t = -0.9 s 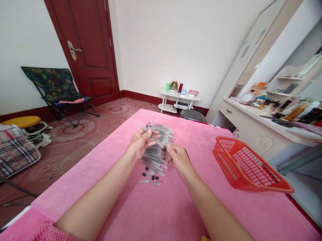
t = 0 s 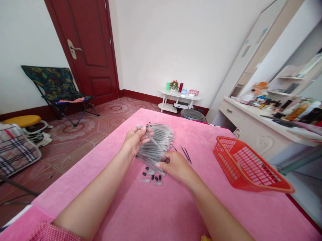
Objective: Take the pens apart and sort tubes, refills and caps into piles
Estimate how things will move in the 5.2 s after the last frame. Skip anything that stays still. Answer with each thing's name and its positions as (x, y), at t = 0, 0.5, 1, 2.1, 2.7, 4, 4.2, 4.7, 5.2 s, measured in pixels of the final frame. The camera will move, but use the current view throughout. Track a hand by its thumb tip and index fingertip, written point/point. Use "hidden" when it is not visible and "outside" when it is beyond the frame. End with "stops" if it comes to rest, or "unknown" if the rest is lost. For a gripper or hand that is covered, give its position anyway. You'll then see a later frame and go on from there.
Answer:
translucent pen tube: (150, 137) (151, 139) (163, 142) hidden hidden hidden hidden hidden hidden
translucent pen tube: hidden hidden hidden hidden (157, 158) (142, 133) (140, 127) (155, 138) (157, 140)
black ink refill: hidden (169, 155) hidden (179, 153) stops
left hand: (147, 128)/(146, 129) (150, 129)/(147, 130) (165, 137)/(162, 138) (146, 164)/(152, 162) (148, 162)/(153, 161) (148, 130)/(146, 137) (143, 123)/(144, 124) (152, 129)/(152, 129) (155, 131)/(152, 131)
right hand: (158, 164)/(161, 165) (180, 162)/(177, 163) (173, 150)/(172, 146) (216, 138)/(218, 138) (188, 146)/(187, 146) (171, 152)/(171, 152) (160, 163)/(161, 161) (165, 144)/(160, 153) (166, 146)/(167, 150)

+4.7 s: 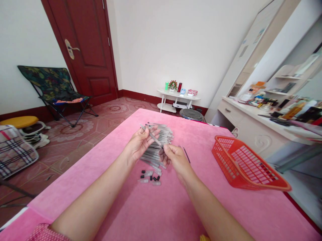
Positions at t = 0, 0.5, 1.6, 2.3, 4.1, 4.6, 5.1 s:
translucent pen tube: (154, 139) (156, 140) (156, 140) (147, 133) (237, 139) hidden hidden
black ink refill: hidden hidden hidden (165, 145) (184, 154) stops
left hand: (151, 129)/(150, 129) (154, 131)/(151, 131) (154, 131)/(151, 132) (143, 126)/(143, 128) (160, 139)/(157, 137) (151, 152)/(154, 150) (156, 152)/(158, 151)
right hand: (163, 144)/(159, 154) (165, 146)/(165, 150) (164, 146)/(164, 148) (168, 151)/(166, 152) (235, 144)/(241, 150) (199, 146)/(199, 147) (160, 163)/(159, 159)

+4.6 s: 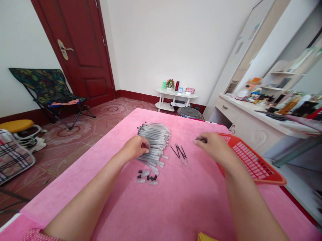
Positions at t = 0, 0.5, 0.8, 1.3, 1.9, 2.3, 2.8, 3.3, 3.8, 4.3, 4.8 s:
translucent pen tube: hidden (152, 149) (142, 140) (162, 148) (160, 153) (160, 158) (131, 136) (156, 145) (160, 145) (165, 145) (159, 148)
left hand: (148, 152)/(151, 150) (153, 151)/(154, 150) (142, 133)/(146, 137) (158, 150)/(160, 143) (158, 147)/(157, 145) (159, 154)/(159, 148) (143, 136)/(143, 137) (154, 142)/(154, 140) (154, 148)/(155, 143) (161, 143)/(163, 141) (157, 144)/(156, 143)
right hand: (195, 143)/(195, 145) (157, 162)/(156, 158) (160, 165)/(160, 164) (167, 156)/(167, 162) (164, 159)/(161, 154) (161, 159)/(158, 164) (165, 151)/(166, 149) (164, 147)/(162, 147) (176, 144)/(176, 145) (170, 146)/(169, 150) (165, 151)/(163, 154)

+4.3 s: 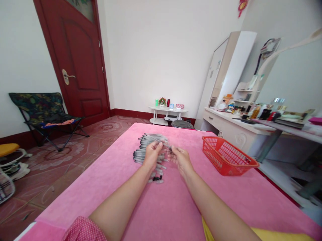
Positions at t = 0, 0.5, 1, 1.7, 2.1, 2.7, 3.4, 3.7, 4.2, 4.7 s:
translucent pen tube: (167, 145) (162, 148) (163, 149) (162, 149) (161, 149) (161, 149) (160, 150) (159, 150) (145, 144) (160, 149)
left hand: (164, 143)/(165, 142) (160, 144)/(159, 145) (162, 145)/(161, 146) (161, 145)/(160, 147) (161, 145)/(159, 147) (161, 145)/(158, 148) (161, 145)/(159, 148) (159, 144)/(157, 146) (152, 141)/(151, 144) (161, 144)/(159, 146)
right hand: (171, 145)/(170, 150) (167, 147)/(166, 152) (168, 149)/(167, 153) (166, 151)/(166, 154) (166, 152)/(166, 152) (166, 155)/(167, 156) (164, 153)/(165, 157) (164, 153)/(165, 158) (158, 169)/(161, 171) (167, 156)/(168, 160)

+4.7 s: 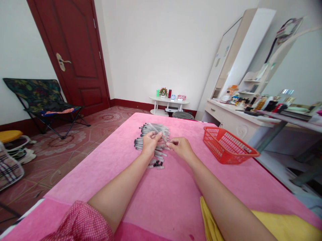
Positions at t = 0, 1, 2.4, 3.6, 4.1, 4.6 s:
translucent pen tube: (161, 137) (181, 133) hidden hidden hidden hidden
translucent pen tube: hidden hidden (169, 144) (153, 136) (164, 136) (164, 137)
left hand: (162, 132)/(160, 135) (182, 144)/(180, 141) (168, 145)/(171, 144) (149, 127)/(149, 126) (164, 130)/(162, 130) (163, 131)/(161, 131)
right hand: (168, 144)/(169, 148) (181, 132)/(180, 131) unknown

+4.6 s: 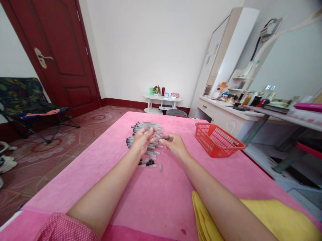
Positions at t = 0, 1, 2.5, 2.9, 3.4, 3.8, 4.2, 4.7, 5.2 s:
translucent pen tube: (155, 135) (155, 136) (137, 127) (163, 134) (194, 118) (210, 126) hidden hidden hidden
translucent pen tube: hidden hidden hidden hidden hidden hidden (146, 146) (158, 141) (159, 141)
left hand: (154, 129)/(153, 129) (154, 129)/(153, 130) (142, 124)/(141, 127) (163, 129)/(166, 133) (161, 132)/(164, 132) (148, 134)/(148, 131) (142, 152)/(146, 147) (157, 143)/(160, 143) (161, 141)/(162, 143)
right hand: (159, 138)/(161, 142) (158, 139)/(160, 143) (173, 149)/(178, 153) (166, 139)/(166, 133) (198, 125)/(198, 122) (205, 129)/(206, 128) (180, 135)/(178, 136) (161, 144)/(162, 147) (162, 143)/(165, 149)

